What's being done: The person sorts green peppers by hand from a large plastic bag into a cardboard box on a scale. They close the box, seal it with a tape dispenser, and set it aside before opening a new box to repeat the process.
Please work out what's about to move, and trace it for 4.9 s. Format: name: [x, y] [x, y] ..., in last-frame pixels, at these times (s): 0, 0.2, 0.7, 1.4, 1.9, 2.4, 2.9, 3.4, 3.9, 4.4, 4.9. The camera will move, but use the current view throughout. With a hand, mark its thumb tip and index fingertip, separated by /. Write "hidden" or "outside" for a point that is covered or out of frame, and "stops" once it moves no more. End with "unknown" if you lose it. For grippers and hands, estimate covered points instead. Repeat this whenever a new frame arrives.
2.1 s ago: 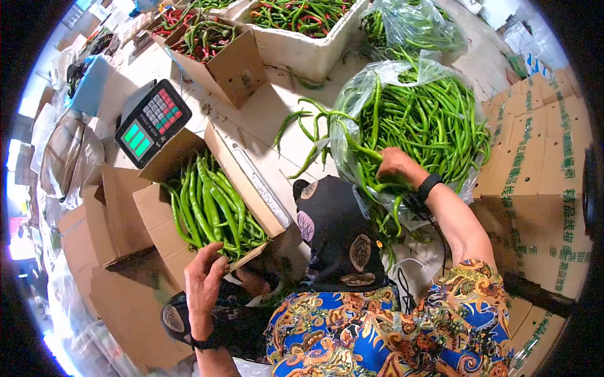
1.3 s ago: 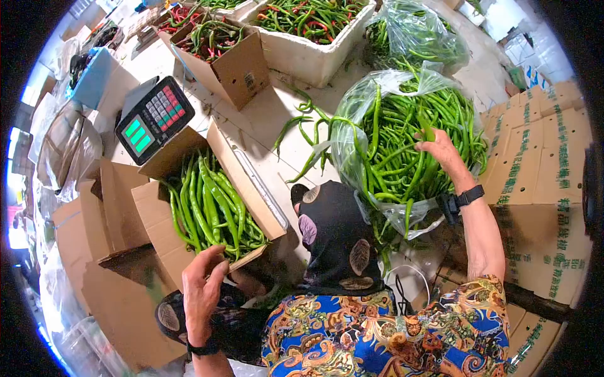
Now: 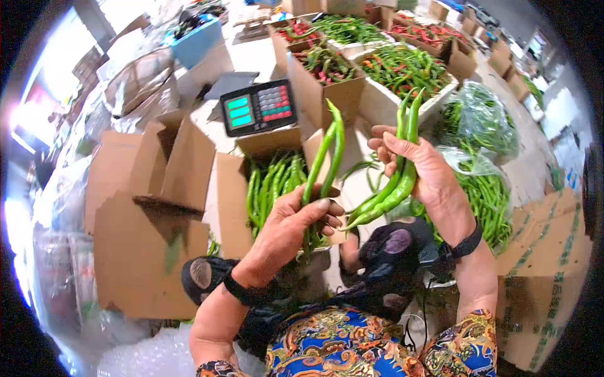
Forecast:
cardboard box of green peppers: [278, 193] [278, 193] [278, 193] [278, 193] [278, 193] [280, 204] stops
handful of long green peppers: [400, 174] [331, 184] [315, 204] [315, 201] [315, 201] [315, 201] [315, 201] [305, 207] hidden hidden hidden
pair of long green peppers: [324, 165] [258, 169] [275, 193] [281, 198] [281, 198] [281, 198] [281, 198] [281, 198] hidden hidden hidden
left hand: [326, 200]/[335, 193] [259, 197]/[267, 189] [266, 210]/[257, 195] [259, 216]/[258, 198] [217, 190]/[207, 175] [232, 218]/[234, 217] [231, 206]/[222, 188] [286, 234]/[281, 228] [282, 190]/[278, 172] [287, 188]/[279, 176] [289, 200]/[282, 181]
right hand: [390, 135]/[379, 130] [313, 153]/[305, 150] [299, 181]/[303, 170] [299, 175]/[297, 159] [329, 164]/[330, 146] [319, 180]/[326, 178] [327, 189]/[333, 178] [309, 194]/[312, 182] [283, 214]/[286, 182] [285, 217]/[288, 187] [282, 237]/[288, 199]

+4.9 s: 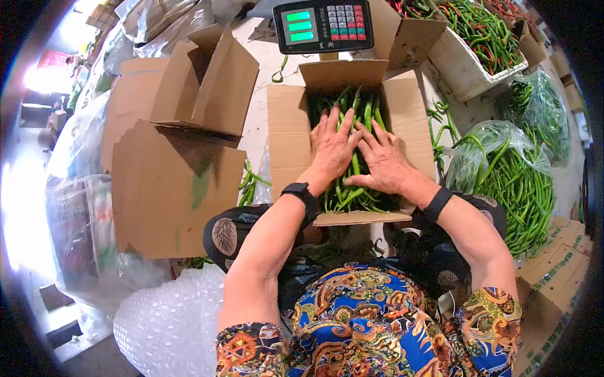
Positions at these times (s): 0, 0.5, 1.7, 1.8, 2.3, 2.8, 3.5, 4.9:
cardboard box of green peppers: [349, 146] [349, 146] [352, 141] [351, 141] [357, 136] [351, 141] [350, 140] [348, 145]
left hand: [358, 137]/[351, 114] [367, 188]/[360, 177] [391, 203]/[394, 202] [389, 205]/[395, 200] [381, 208]/[385, 205] [373, 173]/[383, 146] [329, 74]/[332, 56] [332, 93]/[332, 92]
right hand: [346, 183]/[358, 137] [403, 194]/[402, 192] [400, 217]/[397, 217] [399, 219]/[397, 216] [415, 217]/[419, 212] [400, 196]/[398, 186] [328, 151]/[345, 110] [337, 138]/[347, 106]

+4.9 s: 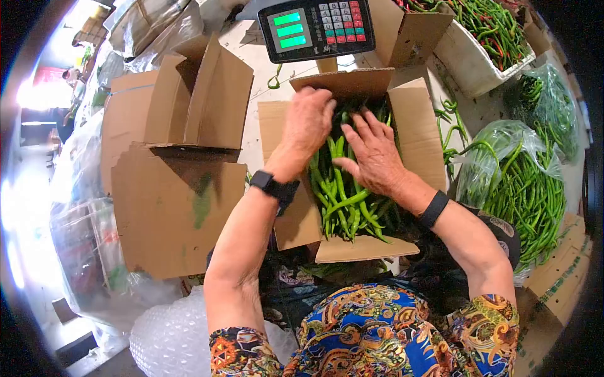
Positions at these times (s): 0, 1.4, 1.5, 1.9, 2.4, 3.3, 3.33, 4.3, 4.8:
curved green pepper: hidden [377, 164] [380, 165] [393, 168] [399, 169] hidden hidden hidden hidden
left hand: [331, 110]/[331, 107] [359, 208]/[351, 200] [359, 208]/[351, 203] [379, 207]/[370, 205] [396, 210]/[385, 202] [381, 233]/[380, 231] [382, 231]/[381, 230] [355, 228]/[349, 211] [330, 89]/[326, 68]
right hand: [339, 161]/[348, 124] [388, 123]/[393, 117] [393, 123]/[397, 121] [389, 135]/[393, 138] [387, 147]/[393, 135] [371, 171]/[371, 140] [371, 171]/[371, 140] [350, 172]/[350, 140] [332, 174]/[330, 136]

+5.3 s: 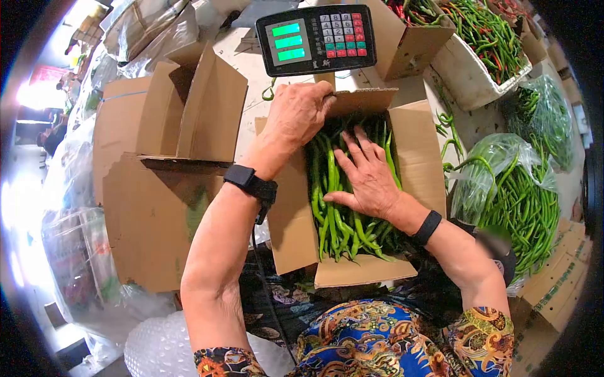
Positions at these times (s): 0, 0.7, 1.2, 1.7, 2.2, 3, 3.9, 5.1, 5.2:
cardboard box of green peppers: [353, 187] [351, 192] [350, 189] [352, 187] [352, 183] [337, 190] [359, 189] [355, 187] [355, 186]
left hand: [332, 100]/[326, 95] [346, 152]/[349, 135] [363, 186]/[353, 146] [372, 195]/[359, 152] [361, 224]/[358, 160] [327, 209]/[330, 163] [378, 160]/[376, 123] [374, 120]/[367, 113] [372, 118]/[366, 111]
right hand: [329, 197]/[339, 146] [337, 201]/[343, 168] [382, 271]/[371, 254] [382, 265]/[380, 231] [371, 232]/[381, 203] [364, 207]/[380, 192] [366, 199]/[376, 191] [421, 270]/[431, 259] [415, 281]/[421, 269]

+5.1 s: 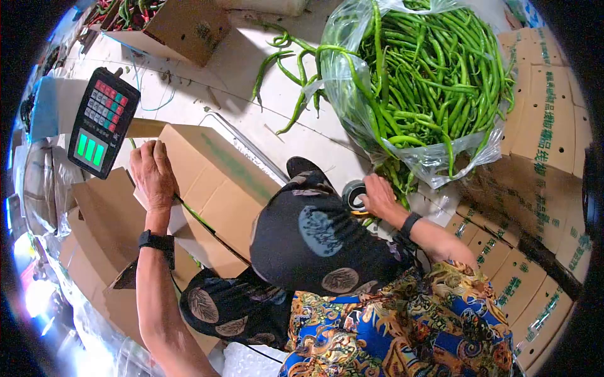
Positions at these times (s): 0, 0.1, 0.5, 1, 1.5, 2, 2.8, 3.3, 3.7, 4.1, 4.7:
cardboard box of green peppers: [210, 198] [209, 197] [202, 198] [188, 203] stops
yellow tape dispenser: [359, 200] [362, 200] [366, 196] [411, 139] [364, 203] [352, 201] [338, 249] [365, 215] [368, 237] [265, 246] [194, 188]
left hand: [162, 146]/[159, 143] [159, 148]/[156, 143] [146, 153]/[138, 142] [284, 285]/[243, 230] [306, 318]/[266, 289] [248, 350]/[215, 310] [250, 324]/[232, 328] [187, 318]/[176, 309] [206, 373]/[237, 329] [164, 332]/[166, 319] [145, 265]/[153, 267]
right hand: [365, 198]/[366, 182] [368, 213]/[363, 199] [364, 213]/[366, 202] [500, 122]/[449, 90] [421, 245]/[366, 227] [332, 330]/[306, 224] [315, 343]/[269, 260] [327, 325]/[327, 250] [307, 344]/[285, 317] [236, 340]/[164, 312] [176, 232]/[146, 207]

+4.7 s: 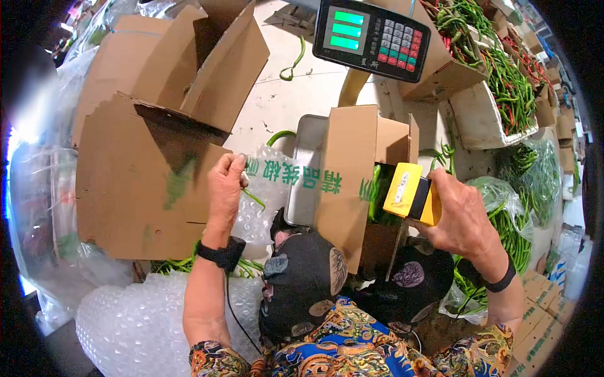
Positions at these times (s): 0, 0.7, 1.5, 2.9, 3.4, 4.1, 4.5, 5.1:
cardboard box of green peppers: [366, 188] [363, 186] [375, 185] [382, 177] [384, 174] [381, 172] [368, 179] [361, 167]
yellow tape dispenser: [412, 194] [414, 193] [414, 197] [432, 204] [440, 212] [414, 200] [415, 196] [333, 155]
left hand: [241, 156]/[245, 166] [312, 179]/[313, 168] [408, 147]/[424, 141] [416, 149]/[422, 142] [422, 151]/[421, 145] [323, 162]/[326, 158] [318, 152]/[326, 154] [313, 132]/[299, 119]
right hand: [416, 217]/[435, 184] [419, 212]/[428, 175] [424, 212]/[434, 183] [436, 212]/[444, 192] [448, 215]/[453, 195] [413, 202]/[417, 185] [429, 210]/[436, 186] [361, 169]/[362, 152]

